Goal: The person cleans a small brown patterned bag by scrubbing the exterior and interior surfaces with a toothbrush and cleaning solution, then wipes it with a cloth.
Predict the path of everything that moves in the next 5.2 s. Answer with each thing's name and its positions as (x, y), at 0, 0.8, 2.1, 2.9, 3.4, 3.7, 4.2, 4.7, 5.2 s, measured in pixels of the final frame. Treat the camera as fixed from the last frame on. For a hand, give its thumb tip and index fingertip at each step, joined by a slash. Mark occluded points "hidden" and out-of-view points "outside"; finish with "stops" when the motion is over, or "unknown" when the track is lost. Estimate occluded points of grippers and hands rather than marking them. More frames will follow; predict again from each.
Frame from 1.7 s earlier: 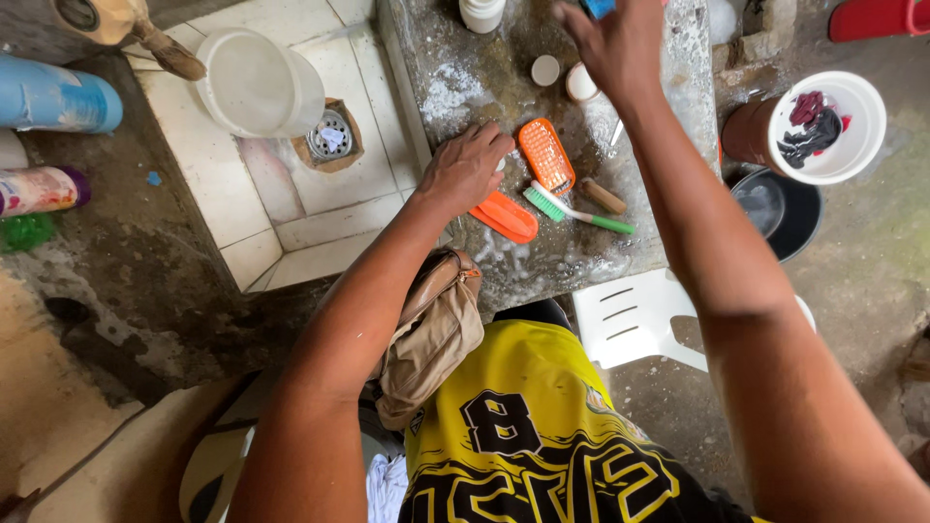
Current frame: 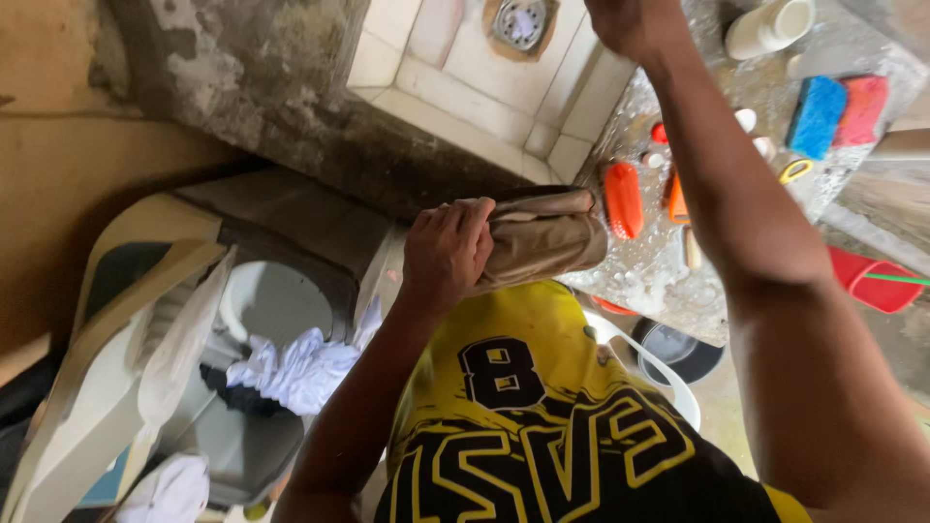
small brown patterned bag with beige lining: (535, 240) (524, 255) (521, 275) (538, 244) (533, 240) (523, 251) (521, 260) (506, 239) (490, 234)
green and white toothbrush-style brush: hidden (543, 232) (557, 298) (550, 231) (533, 302) (512, 300) (518, 314) (516, 295) (499, 293)
left hand: (487, 221)/(488, 203) (477, 208)/(473, 213) (541, 250)/(521, 251) (523, 230)/(524, 227) (514, 225)/(513, 223) (511, 228)/(511, 224) (485, 290)/(480, 268) (469, 282)/(457, 249) (453, 296)/(431, 256)
right hand: (607, 4)/outside (606, 242)/(547, 226) (566, 348)/(578, 290) (539, 299)/(558, 250) (538, 365)/(543, 290) (526, 367)/(530, 296) (520, 384)/(530, 321) (512, 358)/(533, 306) (506, 353)/(516, 304)

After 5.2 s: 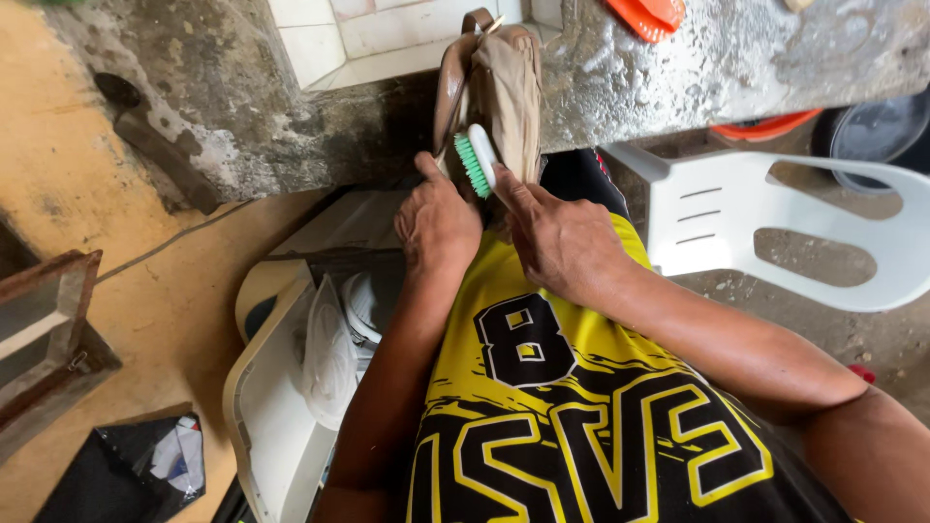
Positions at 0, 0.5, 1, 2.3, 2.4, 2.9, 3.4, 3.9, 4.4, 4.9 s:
small brown patterned bag with beige lining: (491, 109) (505, 107) (513, 127) (500, 124) (497, 121) (487, 146) (488, 127) (524, 114) (530, 137) (520, 119)
green and white toothbrush-style brush: (480, 163) (484, 130) (490, 114) hidden hidden (472, 143) (477, 156) (534, 62) (548, 120) (509, 85)
left hand: (464, 192)/(422, 160) (467, 189)/(437, 135) (475, 182)/(451, 129) (451, 188)/(450, 172) (450, 186)/(450, 171) (437, 180)/(436, 163) (437, 169)/(436, 154) (459, 162)/(451, 143) (491, 84)/(493, 43) (481, 95)/(471, 47)
right hand: (513, 225)/(501, 165) (550, 125)/(479, 101) (543, 86)/(509, 100) (467, 99)/(425, 115) (503, 52)/(449, 66) (531, 98)/(483, 122) (541, 106)/(495, 113) (578, 34)/(562, 23) (594, 173)/(587, 121) (504, 136)/(505, 74)

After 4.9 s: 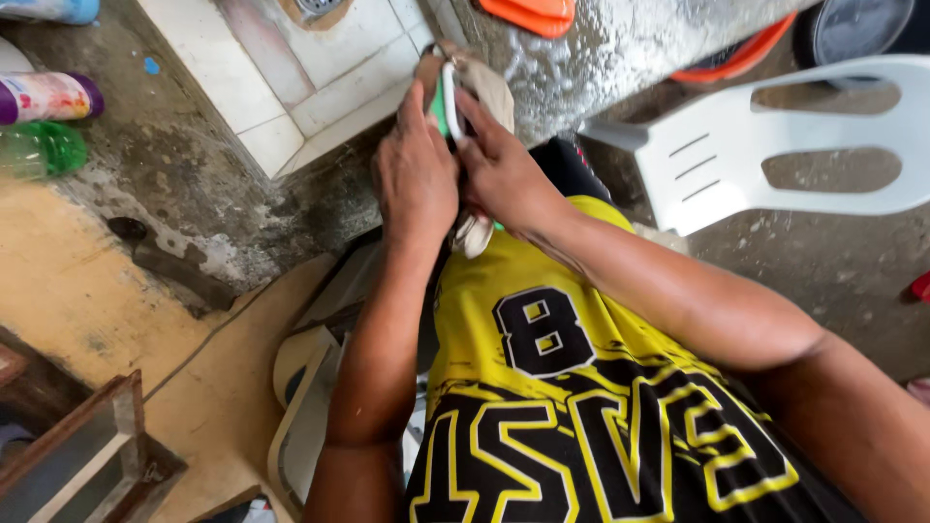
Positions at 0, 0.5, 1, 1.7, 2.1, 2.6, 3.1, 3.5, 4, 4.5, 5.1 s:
small brown patterned bag with beige lining: (472, 138) (447, 154) (456, 165) (454, 166) (454, 167) (460, 160) (455, 158) (434, 153) (442, 137) (452, 149) (473, 151)
green and white toothbrush-style brush: (448, 113) (423, 167) (432, 150) (441, 149) (435, 152) (460, 38) (450, 57) (484, 44) (460, 58) (490, 62) (504, 42)
left hand: (430, 130)/(410, 92) (389, 131)/(383, 99) (397, 144)/(395, 118) (395, 154)/(399, 122) (401, 144)/(386, 89) (413, 138)/(408, 94) (486, 171)/(432, 126) (402, 165)/(368, 131) (429, 127)/(396, 93) (404, 156)/(371, 86) (426, 88)/(431, 47)
right hand: (456, 158)/(443, 105) (450, 192)/(433, 151) (478, 220)/(450, 147) (491, 224)/(459, 149) (497, 220)/(454, 149) (491, 120)/(483, 14) (449, 126)/(455, 14) (472, 138)/(493, 17) (484, 158)/(471, 49) (498, 127)/(500, 44) (507, 99)/(504, 19)

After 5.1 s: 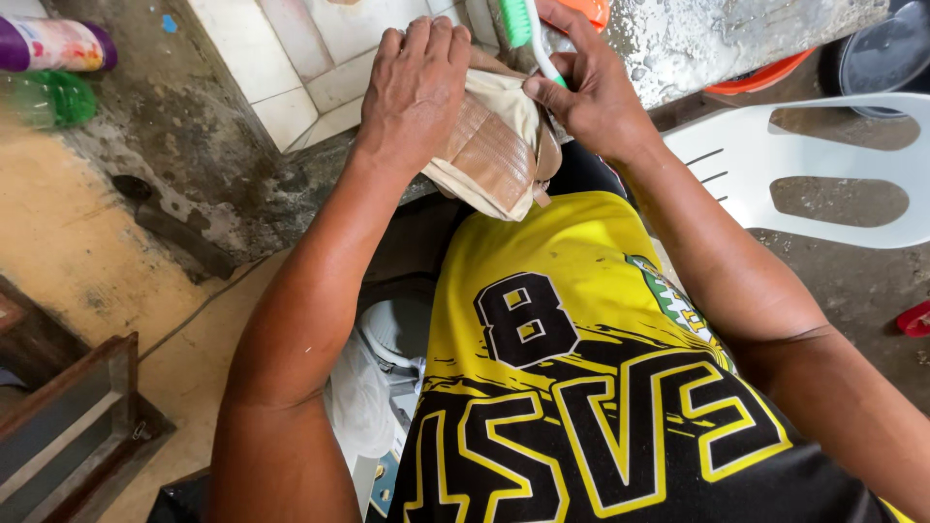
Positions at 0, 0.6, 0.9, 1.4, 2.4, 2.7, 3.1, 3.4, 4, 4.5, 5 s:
small brown patterned bag with beige lining: (487, 138) (486, 153) (479, 160) (474, 163) (466, 158) (475, 140) (474, 135) (476, 146) (479, 110) (486, 115) (465, 136)
green and white toothbrush-style brush: (530, 32) (522, 30) (497, 42) (507, 52) hidden hidden (456, 89) (434, 127) (496, 65) (463, 93) (433, 102)
left hand: (447, 69)/(458, 28) (445, 63)/(457, 41) (440, 85)/(438, 58) (420, 108)/(421, 92) (427, 100)/(427, 120) (434, 82)/(441, 101) (427, 78)/(441, 91) (427, 70)/(436, 86) (426, 101)/(427, 101) (423, 89)/(439, 94) (415, 91)/(423, 74)
right hand: (527, 90)/(534, 8) (516, 98)/(530, 5) (504, 104)/(495, 27) (520, 127)/(513, 52) unknown

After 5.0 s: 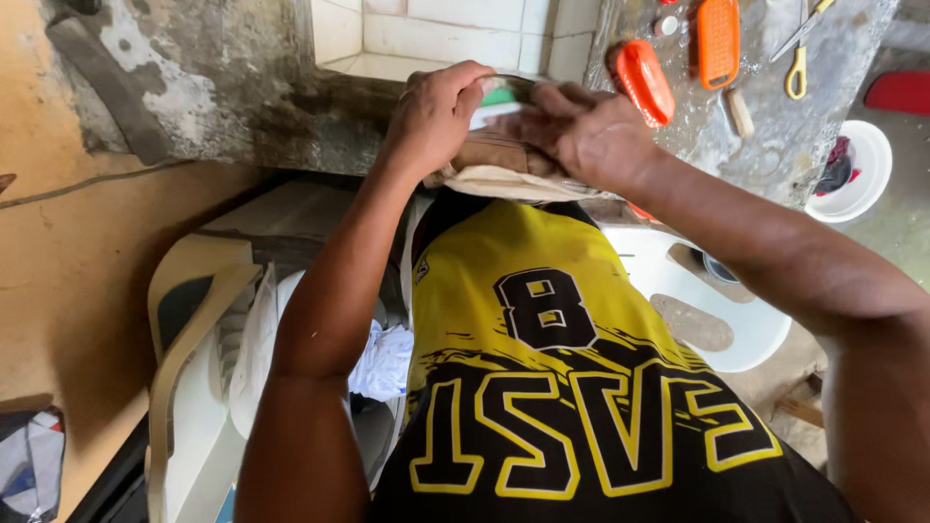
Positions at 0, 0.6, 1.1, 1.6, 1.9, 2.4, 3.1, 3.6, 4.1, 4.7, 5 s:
small brown patterned bag with beige lining: (509, 153) (525, 159) (519, 190) (522, 193) (522, 191) (505, 160) (489, 166) (509, 177) (499, 175) (522, 242) (506, 233)
green and white toothbrush-style brush: (500, 110) (582, 134) (587, 151) (563, 139) (588, 169) (559, 128) (508, 134) (603, 103) (618, 139) (580, 203) (563, 175)
left hand: (488, 93)/(497, 83) (489, 118)/(492, 90) (505, 114)/(515, 91) (518, 122)/(526, 100) (521, 135)/(531, 105) (491, 206)/(482, 180) (449, 138)/(445, 146) (449, 176)/(458, 147) (453, 190)/(452, 187) (479, 246)/(478, 241) (467, 197)/(463, 195)
right hand: (546, 149)/(505, 123) (619, 180)/(578, 136) (615, 186)/(574, 144) (629, 189)/(576, 146) (629, 219)/(604, 162) (563, 179)/(568, 115) (572, 186)/(548, 137) (565, 172)/(594, 93) (576, 218)/(611, 142) (558, 247)/(576, 203) (548, 218)/(565, 177)

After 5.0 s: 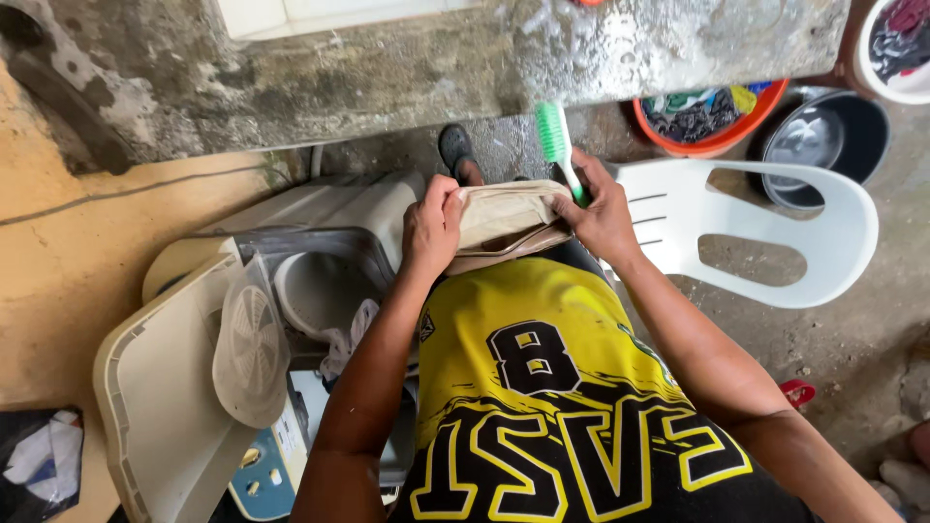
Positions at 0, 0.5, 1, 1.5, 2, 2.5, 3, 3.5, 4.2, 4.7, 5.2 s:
small brown patterned bag with beige lining: (506, 222) (500, 148) (509, 154) (504, 153) (504, 151) (512, 161) (503, 169) (498, 158) (461, 157) (467, 161) (458, 164)
green and white toothbrush-style brush: (559, 150) (543, 59) (552, 37) (515, 71) (516, 56) (574, 116) (470, 133) (438, 112) (446, 127) (381, 150) (404, 118)
left hand: (459, 191)/(455, 189) (455, 112)/(448, 109) (475, 123)/(466, 120) (469, 108)/(458, 101) (451, 113)/(445, 110) (462, 115)/(436, 129) (474, 141)/(432, 137) (467, 136)/(430, 135) (474, 169)/(430, 142) (470, 158)/(437, 138) (465, 158)/(436, 137)
right hand: (548, 199)/(562, 151) (544, 114)/(545, 68) (547, 87)/(557, 53) (523, 109)/(541, 87) (533, 96)/(536, 72) (621, 139)/(583, 110) (522, 145)/(479, 118) (512, 140)/(473, 111) (503, 138)/(452, 122) (425, 133)/(398, 139) (457, 129)/(428, 116)

